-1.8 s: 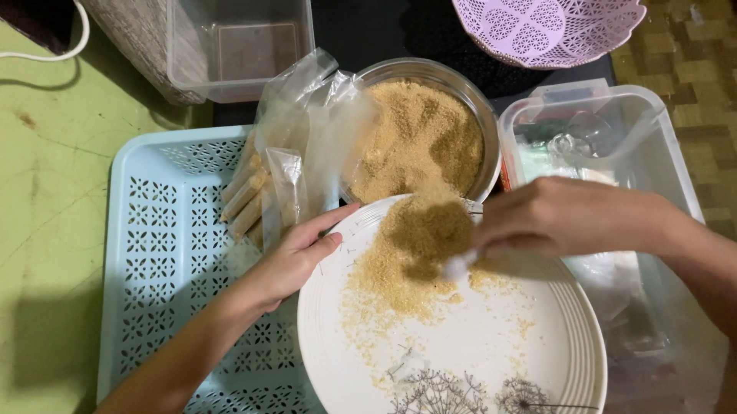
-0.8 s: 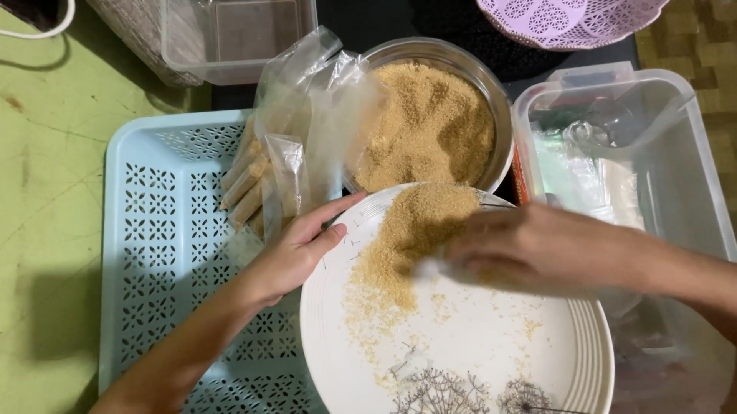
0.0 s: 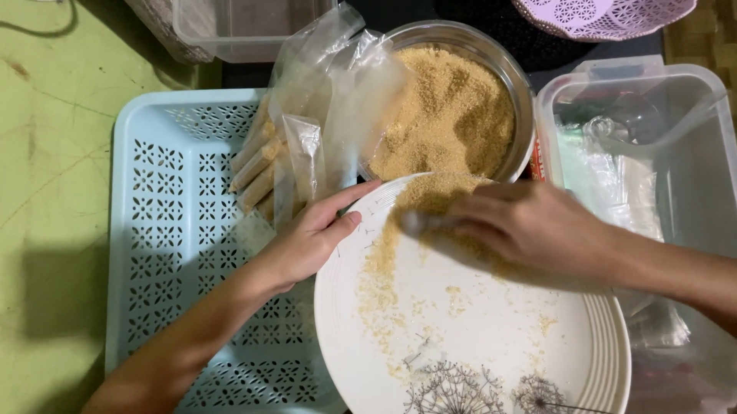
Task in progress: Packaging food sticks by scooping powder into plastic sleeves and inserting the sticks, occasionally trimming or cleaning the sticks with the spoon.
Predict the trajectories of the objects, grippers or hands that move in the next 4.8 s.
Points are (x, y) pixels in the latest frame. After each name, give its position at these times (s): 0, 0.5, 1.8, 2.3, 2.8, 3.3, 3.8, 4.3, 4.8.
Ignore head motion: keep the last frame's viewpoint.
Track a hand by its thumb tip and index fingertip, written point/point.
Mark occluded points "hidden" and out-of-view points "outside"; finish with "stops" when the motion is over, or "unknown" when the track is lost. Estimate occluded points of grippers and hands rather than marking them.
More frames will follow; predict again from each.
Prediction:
small gray measuring spoon: (438, 223) (410, 238) (506, 192) (490, 174) (472, 219) (459, 185) (438, 207) (454, 184) (450, 187)
left hand: (352, 211)/(376, 179) (356, 213)/(379, 180) (358, 219)/(378, 187) (358, 218)/(378, 186) (357, 220)/(377, 188) (351, 219)/(376, 188) (354, 219)/(378, 186) (359, 222)/(379, 188) (361, 222)/(380, 189)
right hand: (451, 240)/(443, 233) (447, 258)/(431, 247) (525, 184)/(506, 187) (501, 165)/(492, 160) (487, 215)/(476, 214) (477, 184)/(472, 178) (455, 209)/(449, 205) (473, 184)/(464, 179) (473, 173)/(458, 175)

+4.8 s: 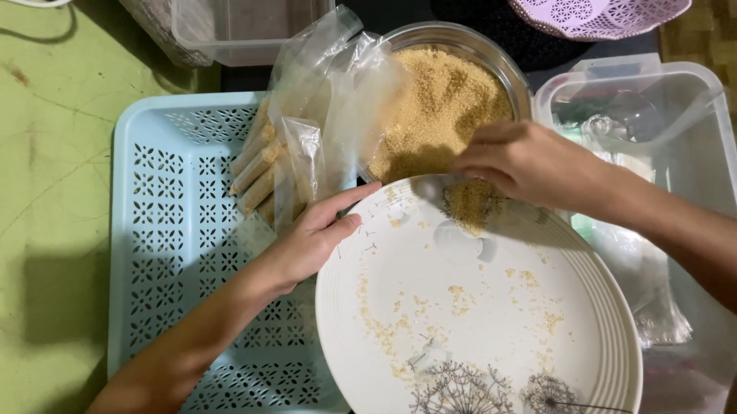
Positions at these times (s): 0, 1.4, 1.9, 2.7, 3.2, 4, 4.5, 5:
small gray measuring spoon: (447, 182) (510, 202) (502, 205) (464, 144) (439, 151) (442, 165) (435, 192) (479, 164)
right hand: (470, 168)/(454, 170) (530, 180)/(511, 192) (512, 189)/(497, 194) (477, 137)/(462, 132) (454, 138)/(443, 138) (461, 156)/(453, 160) (455, 189)/(441, 191) (498, 155)/(482, 152)

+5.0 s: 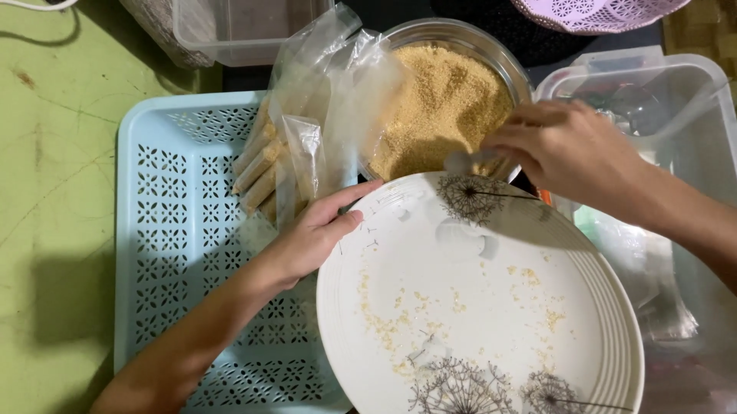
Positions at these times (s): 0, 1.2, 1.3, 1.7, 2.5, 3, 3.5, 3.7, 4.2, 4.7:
white plate with dandelion pattern: (479, 304) (446, 340) (450, 335) (453, 332) (467, 311) (466, 298) stops
small gray measuring spoon: (481, 156) (453, 295) (451, 285) (505, 279) stops
left hand: (360, 214)/(379, 182) (377, 269)/(399, 226) (375, 268)/(395, 224) (374, 277)/(398, 227) (378, 240)/(383, 237) (381, 222)/(392, 232) (417, 246)/(409, 251) (420, 233)/(409, 250) (427, 232)/(417, 234) (425, 239)/(415, 242)
right hand: (501, 148)/(485, 145) (420, 239)/(411, 235) (425, 235)/(424, 228) (500, 237)/(480, 216) (510, 212)/(483, 193) (502, 210)/(499, 209) (531, 243)/(516, 241) (529, 235)/(513, 232) (498, 231)/(496, 224) (513, 207)/(503, 198)

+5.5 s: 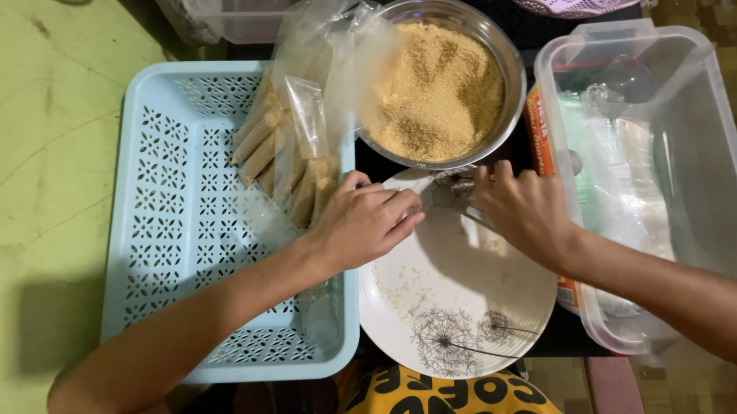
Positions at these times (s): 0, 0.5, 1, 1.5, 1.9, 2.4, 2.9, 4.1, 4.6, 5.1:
clear plastic sleeve: hidden hidden hidden hidden (309, 261) (336, 228) (434, 196) (464, 158) (441, 215) (433, 239)
left hand: (419, 216)/(414, 208) (354, 218)/(384, 208) (276, 188)/(294, 169) (285, 178)/(304, 167) (301, 175)/(316, 160) (312, 251)/(310, 255) (413, 200)/(423, 155) (432, 220)/(437, 223) (461, 220)/(470, 219) (446, 213)/(447, 146)
right hand: (502, 188)/(493, 184) (438, 206)/(422, 213) (317, 225)/(313, 232) (306, 218)/(329, 227) (332, 222)/(335, 223) (369, 200)/(365, 201) (454, 197)/(449, 200) (498, 115)/(517, 106) (459, 186)/(456, 176) (447, 196)/(440, 191)

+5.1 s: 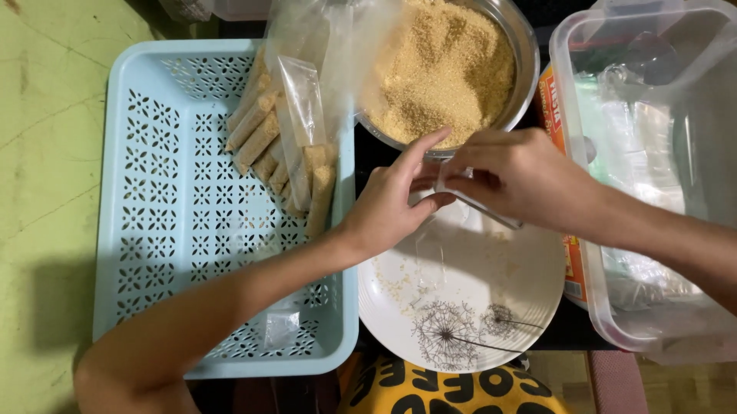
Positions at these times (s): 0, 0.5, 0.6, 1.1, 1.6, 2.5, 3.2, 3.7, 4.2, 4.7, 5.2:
small gray measuring spoon: (481, 207) (481, 207) (481, 207) (465, 192) (490, 159) (454, 45) (426, 2) (445, 64) (460, 73) (455, 115) (471, 116)
clear plastic sleeve: (433, 230) (426, 229) (423, 232) (414, 231) (422, 234) (426, 237) (420, 238) (423, 236) (419, 245) stops
left hand: (447, 202)/(449, 130) (433, 196)/(432, 149) (437, 197)/(437, 148) (435, 203)/(437, 166) (445, 221)/(437, 187) (445, 218)/(440, 203) (445, 218)/(439, 203) (447, 211)/(440, 202) (444, 211)/(440, 205) (440, 210)/(443, 205) (440, 208)/(444, 199)
right hand: (448, 184)/(441, 179) (461, 205)/(465, 182) (459, 202)/(457, 187) (474, 206)/(463, 187) (541, 167)/(499, 153) (463, 57)/(476, 48) outside/(431, 4) (475, 62)/(445, 57) (472, 73)/(465, 55) (456, 124)/(454, 106) (471, 129)/(464, 105)

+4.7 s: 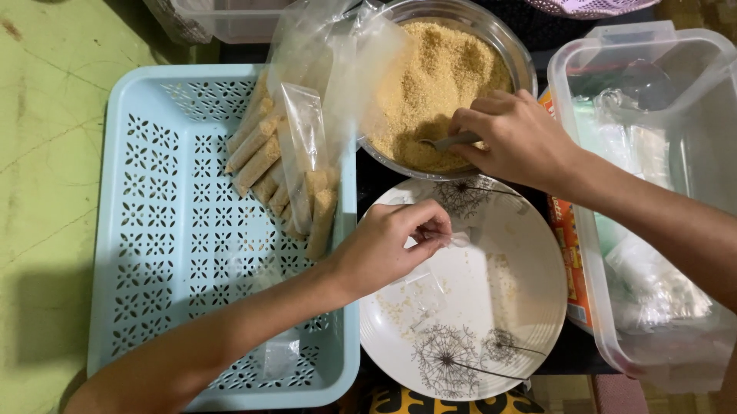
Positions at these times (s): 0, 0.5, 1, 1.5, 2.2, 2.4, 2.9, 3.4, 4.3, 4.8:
small gray measuring spoon: (458, 139) (475, 144) (511, 194) (499, 211) (497, 202) (490, 130) (485, 142) (502, 192) (487, 208) (473, 241)
right hand: (458, 148)/(457, 130) (475, 156)/(468, 132) (519, 209)/(512, 184) (510, 213)/(508, 197) (523, 191)/(519, 189) (498, 129)/(493, 113) (487, 148)/(482, 134) (513, 199)/(505, 179) (513, 187)/(497, 197) (471, 240)/(466, 231)

